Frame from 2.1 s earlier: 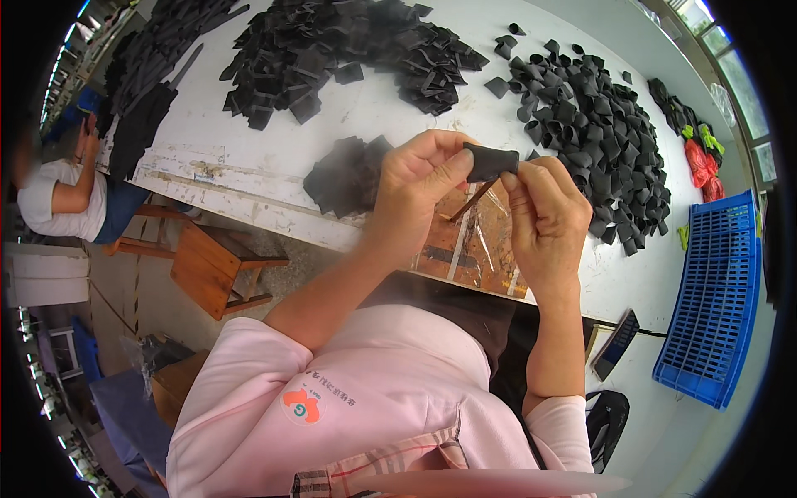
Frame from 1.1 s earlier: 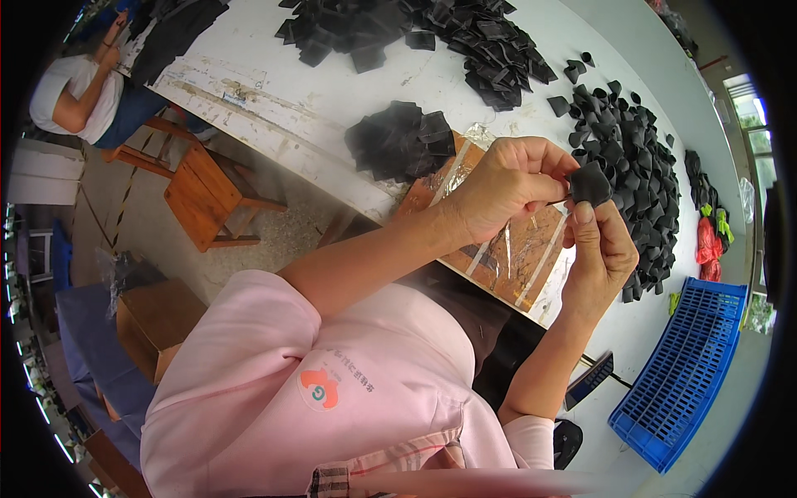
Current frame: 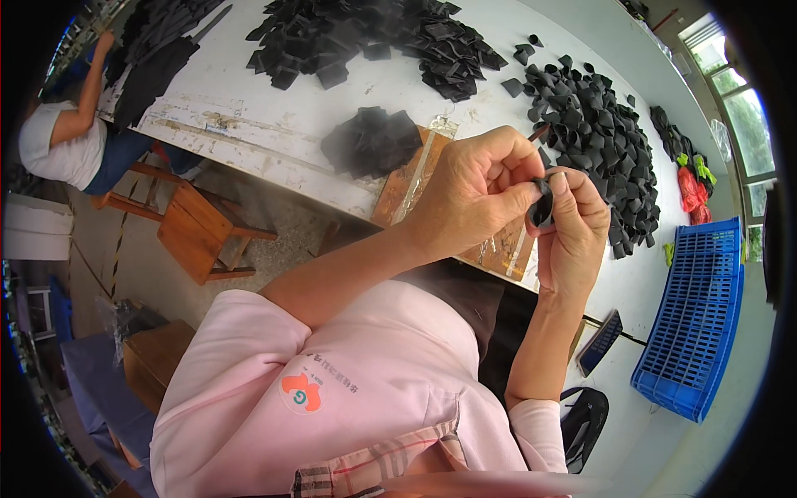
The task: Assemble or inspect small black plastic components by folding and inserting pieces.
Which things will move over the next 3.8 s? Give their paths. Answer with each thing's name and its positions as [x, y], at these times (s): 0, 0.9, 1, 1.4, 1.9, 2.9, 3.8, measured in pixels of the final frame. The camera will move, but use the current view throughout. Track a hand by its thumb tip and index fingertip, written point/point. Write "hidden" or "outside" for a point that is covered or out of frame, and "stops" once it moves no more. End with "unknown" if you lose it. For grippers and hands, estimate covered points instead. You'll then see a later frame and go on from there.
small black fabric sleeve: hidden [375, 110] [415, 126] [451, 141] [472, 200] [470, 214] [488, 193]
left hand: [534, 195]/[528, 181] [409, 129]/[402, 129] [410, 128]/[405, 130] [432, 136]/[432, 136] [465, 174]/[471, 161] [458, 211]/[461, 207] [482, 187]/[482, 179]
right hand: [560, 175]/[544, 178] [538, 193]/[527, 194] [516, 201]/[506, 204] [468, 202]/[462, 205] [481, 210]/[486, 203] [491, 218]/[481, 202] [493, 205]/[501, 192]

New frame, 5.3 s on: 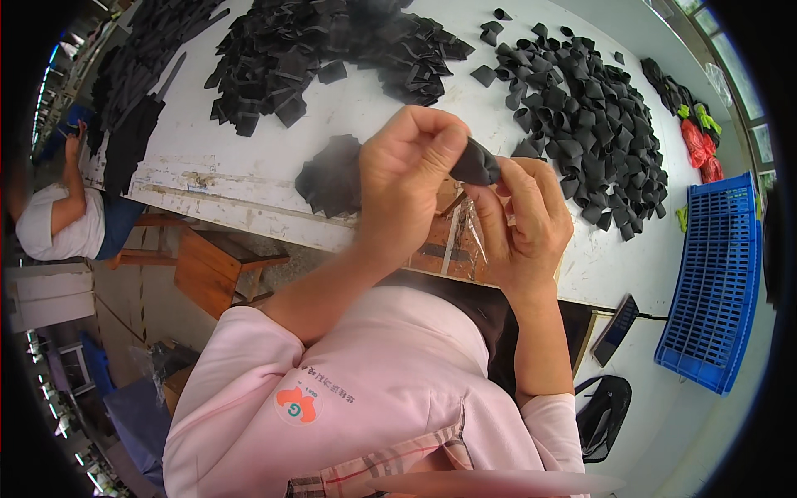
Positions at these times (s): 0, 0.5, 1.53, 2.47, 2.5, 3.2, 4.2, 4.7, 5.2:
small black fabric sleeve: hidden hidden hidden hidden hidden [392, 177] [455, 228] [460, 224] [469, 212]
left hand: [467, 144]/[480, 138] [453, 158]/[458, 149] [384, 156]/[375, 153] [350, 147]/[340, 140] [349, 149]/[339, 142] [384, 173]/[380, 155] [432, 218]/[438, 218] [451, 227]/[448, 225] [456, 204]/[454, 193]
right hand: [475, 188]/[495, 163] [487, 219]/[488, 208] [627, 130]/[597, 113] [456, 225]/[436, 244] [456, 226]/[437, 245] [442, 227]/[426, 246] [471, 221]/[459, 227] [462, 233]/[472, 222] [479, 212]/[478, 210]

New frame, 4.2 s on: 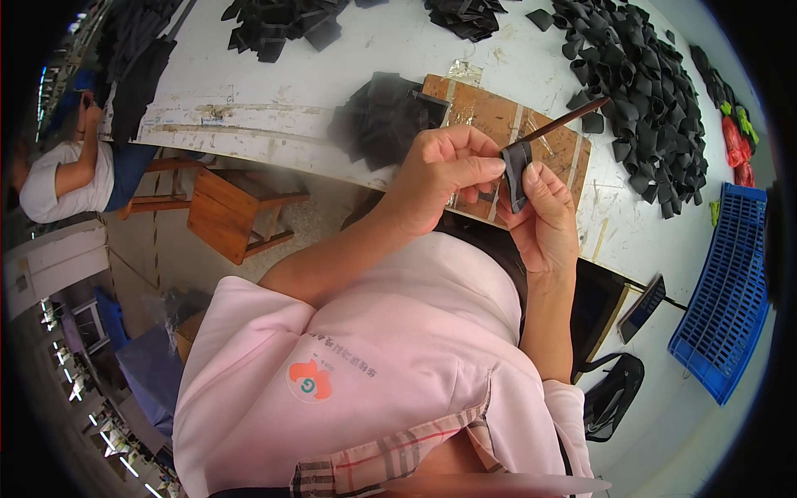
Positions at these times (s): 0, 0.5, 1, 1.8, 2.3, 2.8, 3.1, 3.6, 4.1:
small black fabric sleeve: [516, 172] [522, 168] [534, 157] [564, 123] [585, 128] [583, 132] [573, 100] [569, 112] [563, 91]
left hand: [495, 157]/[499, 158] [511, 170]/[508, 167] [523, 145]/[521, 132] [535, 102]/[554, 91] [579, 114]/[589, 104] [578, 109]/[590, 102] [548, 73]/[552, 65] [553, 71]/[562, 60] [547, 70]/[562, 67]
right hand: [532, 166]/[518, 172] [524, 178]/[535, 168] [542, 158]/[542, 156] [588, 103]/[567, 130] [555, 136]/[589, 112] [554, 129]/[577, 125] [575, 131]/[586, 111] [560, 137]/[571, 131] [576, 116]/[568, 116]

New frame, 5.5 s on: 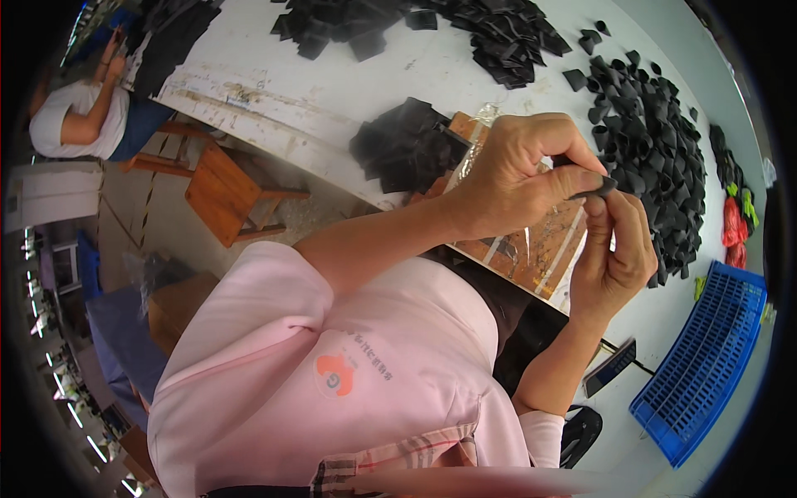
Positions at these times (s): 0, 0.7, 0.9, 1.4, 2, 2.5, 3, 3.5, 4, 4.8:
small black fabric sleeve: hidden hidden [466, 132] [504, 206] [503, 224] [522, 223] [606, 182] [580, 192] [583, 193] [585, 155]
small black fabric sleeve: hidden hidden [478, 108] [523, 139] stops
left hand: [594, 179]/[595, 176] [419, 106]/[417, 99] [457, 119]/[461, 120] [479, 183]/[485, 183] [493, 219]/[494, 213] [515, 227]/[522, 213] [570, 153]/[595, 150] [559, 168]/[573, 157] [606, 186]/[614, 174] [573, 131]/[579, 130]
right hand: [595, 194]/[599, 194] [548, 216]/[533, 216] [523, 211]/[498, 215] [511, 207]/[502, 201] [509, 227]/[516, 225] [534, 225]/[531, 223] [628, 180]/[603, 189] [602, 172]/[579, 192] [559, 202]/[603, 185] [580, 190]/[594, 186]

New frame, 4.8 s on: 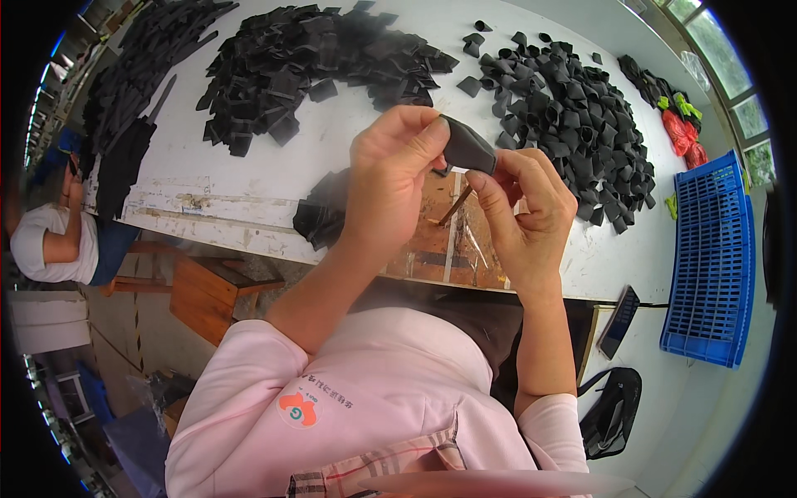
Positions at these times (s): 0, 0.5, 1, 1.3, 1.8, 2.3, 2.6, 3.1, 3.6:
small black fabric sleeve: [467, 146] [477, 163] [476, 160] [475, 162] [481, 155] [510, 136] hidden hidden hidden
left hand: [445, 132]/[451, 128] [447, 143]/[452, 131] [478, 168]/[475, 159] [471, 174]/[468, 175] [483, 159]/[484, 150] [438, 169]/[437, 174] [453, 225]/[450, 230] outside outside
right hand: [477, 178]/[490, 167] [489, 184]/[498, 177] [491, 173]/[498, 176] [489, 177]/[497, 178] [493, 170]/[498, 170] [526, 155]/[530, 163] [614, 169]/[602, 164] [555, 325]/[544, 325] [566, 366]/[556, 365]

